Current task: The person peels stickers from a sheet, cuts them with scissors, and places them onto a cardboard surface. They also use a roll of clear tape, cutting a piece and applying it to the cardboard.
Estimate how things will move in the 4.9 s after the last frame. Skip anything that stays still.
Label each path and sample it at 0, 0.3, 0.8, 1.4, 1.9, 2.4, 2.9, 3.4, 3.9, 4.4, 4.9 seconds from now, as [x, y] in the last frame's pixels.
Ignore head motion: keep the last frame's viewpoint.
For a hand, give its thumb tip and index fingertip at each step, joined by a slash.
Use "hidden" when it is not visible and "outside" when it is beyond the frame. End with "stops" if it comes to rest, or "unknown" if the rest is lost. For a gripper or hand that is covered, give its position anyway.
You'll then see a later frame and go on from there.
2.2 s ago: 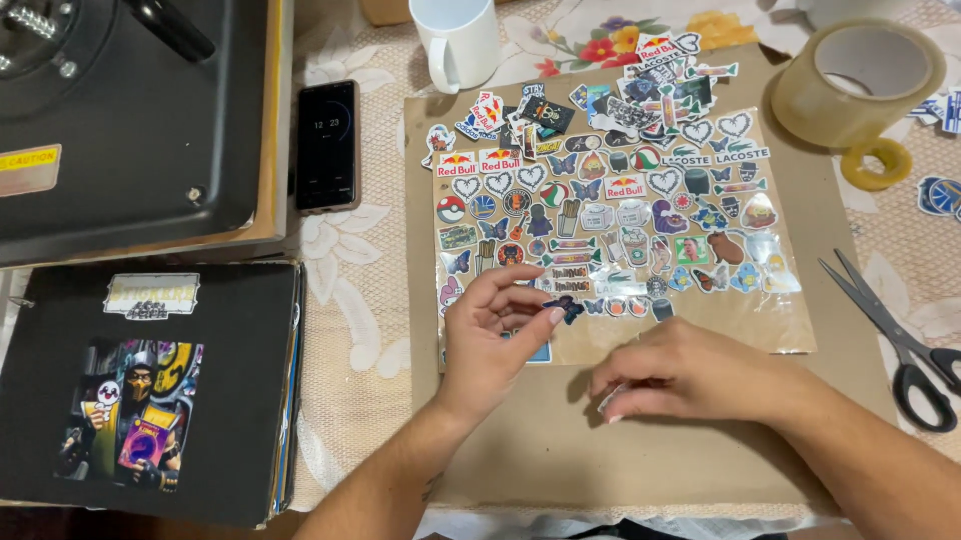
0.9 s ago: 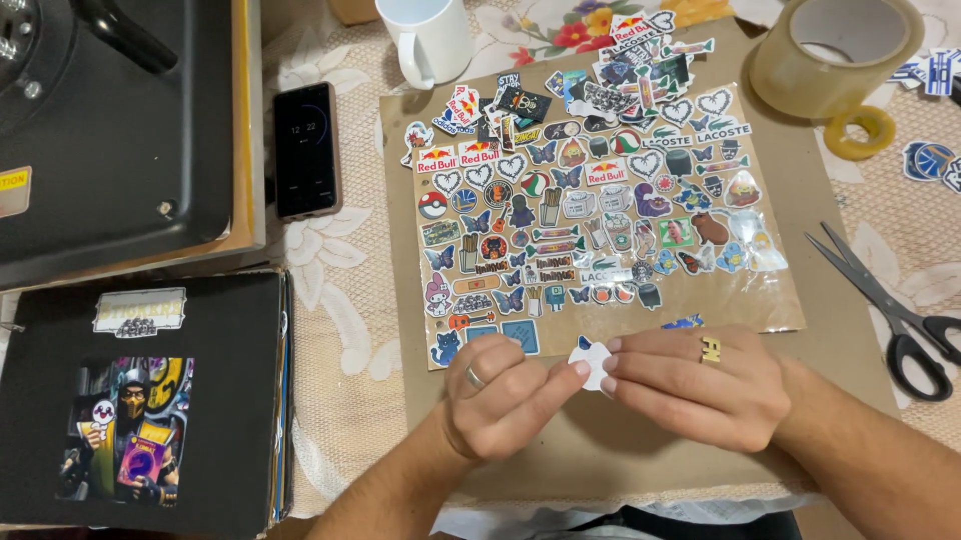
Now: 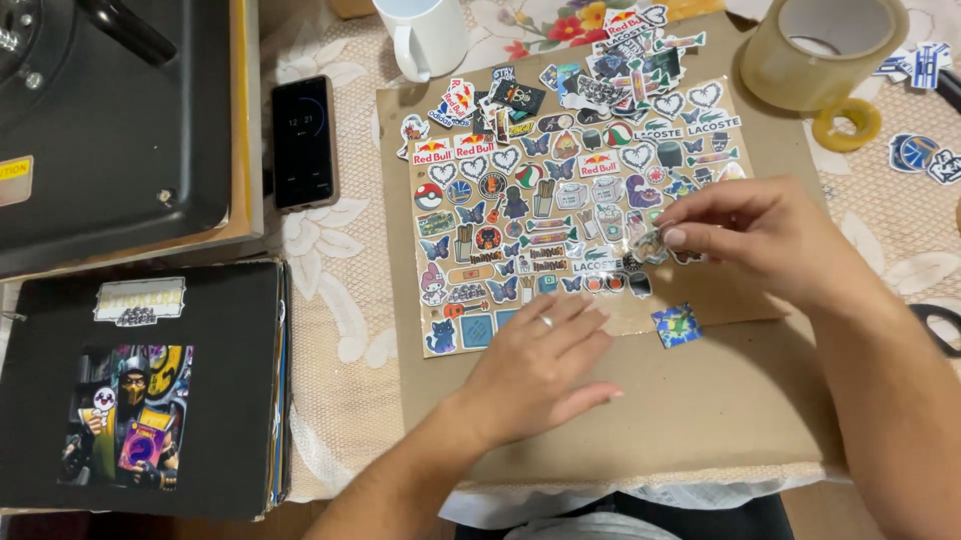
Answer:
large roll of clear tape: [823, 46] [823, 46] [823, 46] [823, 46] [823, 46] [823, 46] [821, 36] [716, 207] [734, 208] [718, 210] [692, 241]
small white-backed cartoon sticker: [647, 243] [672, 287] [663, 299] [666, 300] [666, 300] [666, 300] [666, 300] [666, 300] [666, 300] hidden hidden
left hand: [623, 391]/[605, 340] [634, 415]/[612, 369] [657, 415]/[650, 321] [689, 405]/[662, 310] [697, 406]/[659, 309] [719, 399]/[661, 327] [689, 354]/[684, 295] [608, 252]/[628, 189] [687, 323]/[676, 271] [690, 297]/[684, 261] [717, 357]/[631, 247]
right hand: [671, 236]/[662, 226] [681, 272]/[672, 237] [670, 287]/[665, 243] [702, 232]/[720, 182] [687, 203]/[697, 198] [784, 135]/[806, 85] [805, 102]/[807, 66] [724, 282]/[697, 260] [721, 291]/[709, 269] [722, 290]/[710, 266] [719, 319]/[711, 291]

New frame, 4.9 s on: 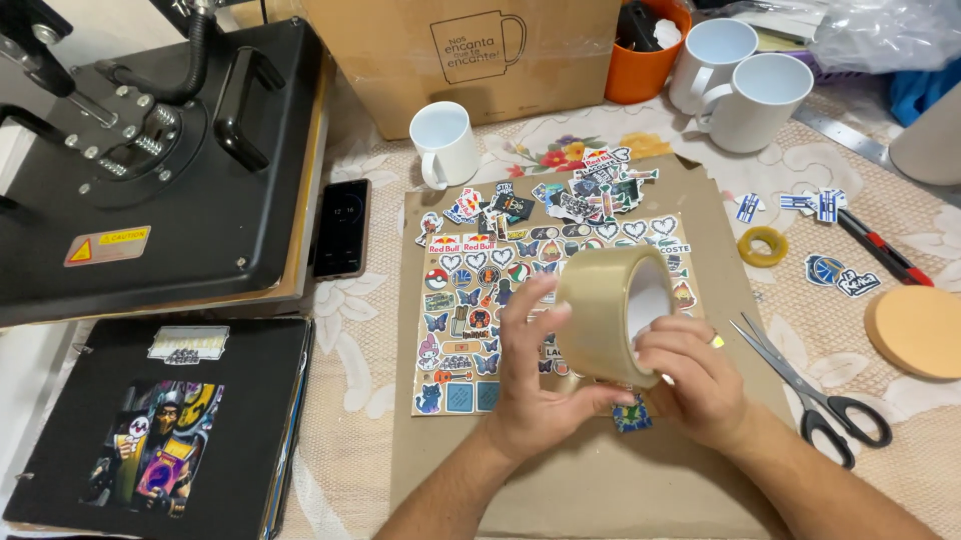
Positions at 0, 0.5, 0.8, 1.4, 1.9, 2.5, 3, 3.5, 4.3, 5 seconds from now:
large roll of clear tape: [616, 315] [590, 329] stops
left hand: [629, 401]/[561, 313] [630, 395]/[560, 285] [627, 392]/[567, 294] [630, 391]/[563, 297] [630, 389]/[563, 294] [629, 390]/[563, 297] [629, 387]/[565, 299] [630, 389]/[565, 298] [630, 388]/[556, 302] [619, 370]/[593, 344]
right hand: [648, 381]/[644, 359] [621, 397]/[663, 330] [620, 387]/[654, 336] [623, 380]/[653, 340] [624, 373]/[657, 345] [623, 375]/[655, 349] [625, 374]/[651, 337] [624, 377]/[657, 347] [629, 382]/[661, 337] [651, 351]/[669, 339]

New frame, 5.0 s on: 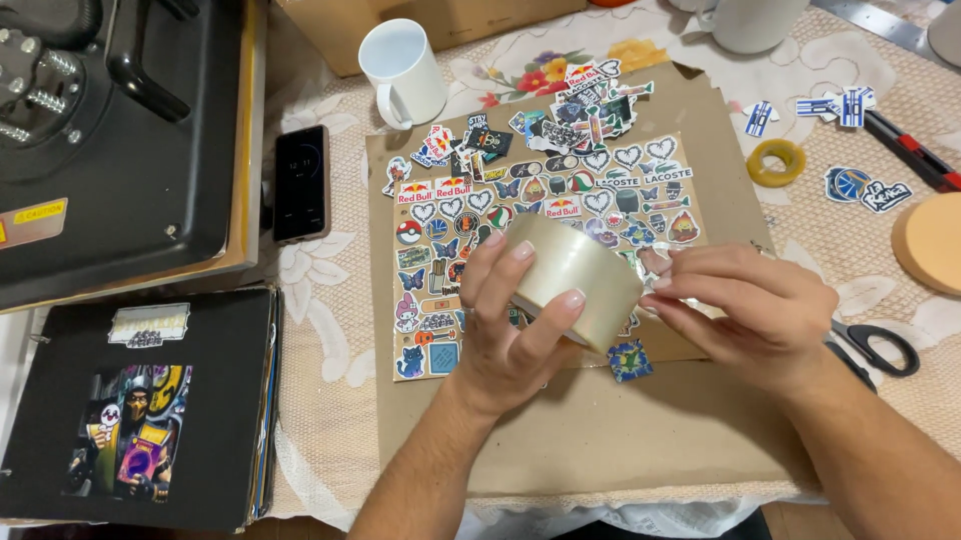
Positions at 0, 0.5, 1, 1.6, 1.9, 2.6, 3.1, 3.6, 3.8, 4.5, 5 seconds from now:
large roll of clear tape: [572, 283] [571, 285] [576, 287] [591, 273] [619, 262] [617, 258] [613, 254] [616, 257] [614, 257] [600, 268] [595, 261]
left hand: [608, 326]/[573, 300] [604, 328]/[577, 308] [614, 345]/[577, 305] [569, 381]/[518, 227] [537, 297]/[538, 274] [529, 280]/[528, 276] [523, 297]/[518, 282] [537, 278]/[539, 261] [534, 280]/[536, 274] [523, 300]/[529, 290] [531, 337]/[535, 326]
right hand: [644, 302]/[664, 286] [649, 301]/[652, 294] [661, 304]/[667, 297] [626, 356]/[616, 315] [614, 333]/[604, 303] [612, 324]/[597, 300] [616, 330]/[614, 297] [619, 334]/[613, 299] [618, 334]/[609, 300] [604, 341]/[603, 297] [609, 335]/[619, 304]

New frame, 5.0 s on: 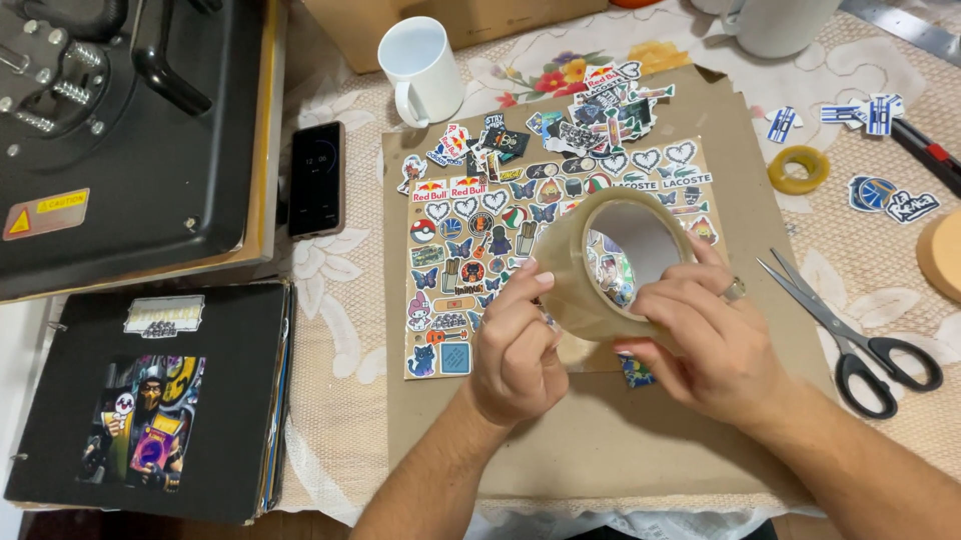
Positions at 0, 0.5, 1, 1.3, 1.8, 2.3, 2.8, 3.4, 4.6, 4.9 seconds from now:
large roll of clear tape: [613, 266] [627, 249] [632, 244] [668, 220] [623, 271] [591, 323] [595, 360] hidden [597, 345] [597, 345]
black-handled scissors: [842, 332] [842, 332] [842, 332] [842, 332] [842, 332] [842, 332] [842, 332] [842, 332] [828, 342] [813, 336]
left hand: [546, 340]/[551, 329] [550, 293]/[562, 300] [550, 298]/[563, 306] [601, 335]/[612, 321] [548, 277]/[554, 270] [568, 267]/[559, 264] [599, 269]/[593, 301] [641, 330]/[630, 354] [636, 237]/[643, 264] [656, 240]/[647, 266]
right hand: [625, 340]/[636, 309] [631, 318]/[652, 288] [628, 317]/[651, 284] [651, 281]/[682, 264] [611, 331]/[635, 297] [582, 370]/[597, 330] [537, 411]/[604, 398] [706, 388]/[712, 342] [798, 453]/[811, 360] [775, 432]/[786, 351]

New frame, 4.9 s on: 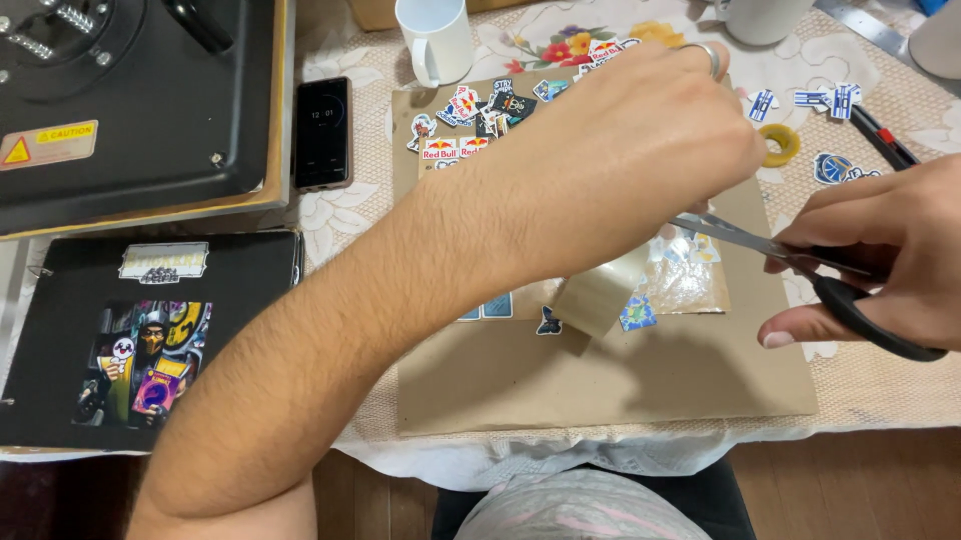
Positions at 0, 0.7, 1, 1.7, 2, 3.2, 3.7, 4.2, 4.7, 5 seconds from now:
black-handled scissors: [800, 260] [807, 259] [788, 253] [787, 260] [789, 258] [784, 252] [775, 254] [781, 259] [790, 261] [834, 296]
left hand: [686, 166]/[681, 185] [675, 159]/[685, 182] [446, 37]/[440, 20] [436, 57]/outside [409, 59]/outside [428, 34]/[343, 1] [429, 37]/[347, 12] [639, 253]/[662, 162] [656, 243]/[654, 223] [669, 231]/[657, 225]
right hand: [764, 341]/[775, 277] [768, 327]/[782, 265] [763, 324]/[777, 260] [763, 326]/[770, 261] [766, 323]/[775, 259] [765, 315]/[772, 253] [758, 313]/[763, 254] [764, 302]/[773, 252] [819, 259]/[826, 239] [800, 390]/[847, 280]

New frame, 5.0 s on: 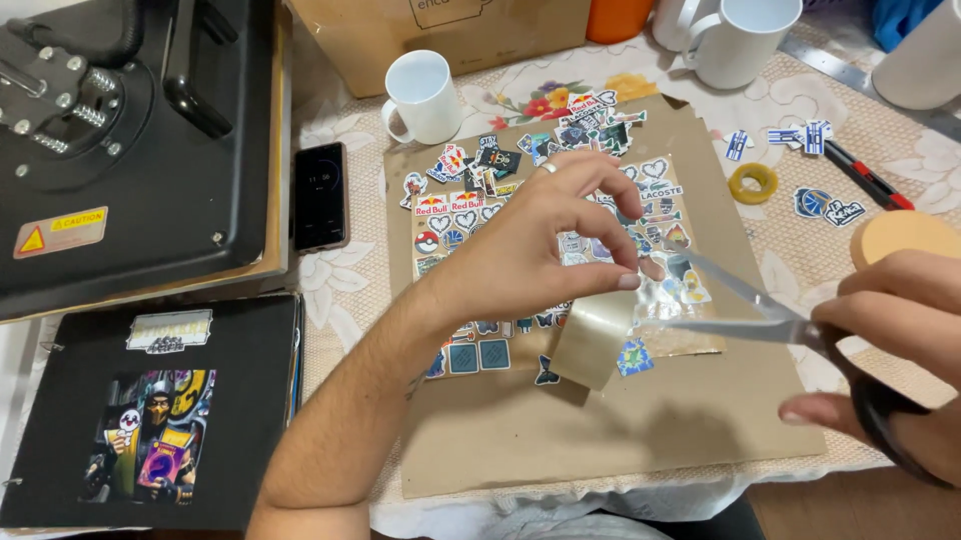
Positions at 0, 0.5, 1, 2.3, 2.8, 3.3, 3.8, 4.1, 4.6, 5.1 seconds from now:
black-handled scissors: [808, 332] [741, 317] [742, 317] [761, 333] [765, 336] [755, 336] [755, 339] [750, 337] [749, 324] [749, 345]
left hand: [641, 281]/[629, 276] [642, 271]/[634, 269] [645, 266]/[634, 265] [397, 139]/[334, 95] [376, 124]/[330, 67] [412, 104]/[408, 111] [407, 99]/[400, 116] [410, 101]/[401, 133] [608, 305]/[618, 254] [625, 304]/[621, 300]
right hand: [788, 425]/[820, 315] [718, 389]/[753, 339] [719, 390]/[747, 333] [748, 395]/[756, 338] [754, 399]/[759, 338] [743, 392]/[749, 338] [746, 394]/[749, 339] [741, 392]/[744, 337] [740, 353]/[745, 315] unknown

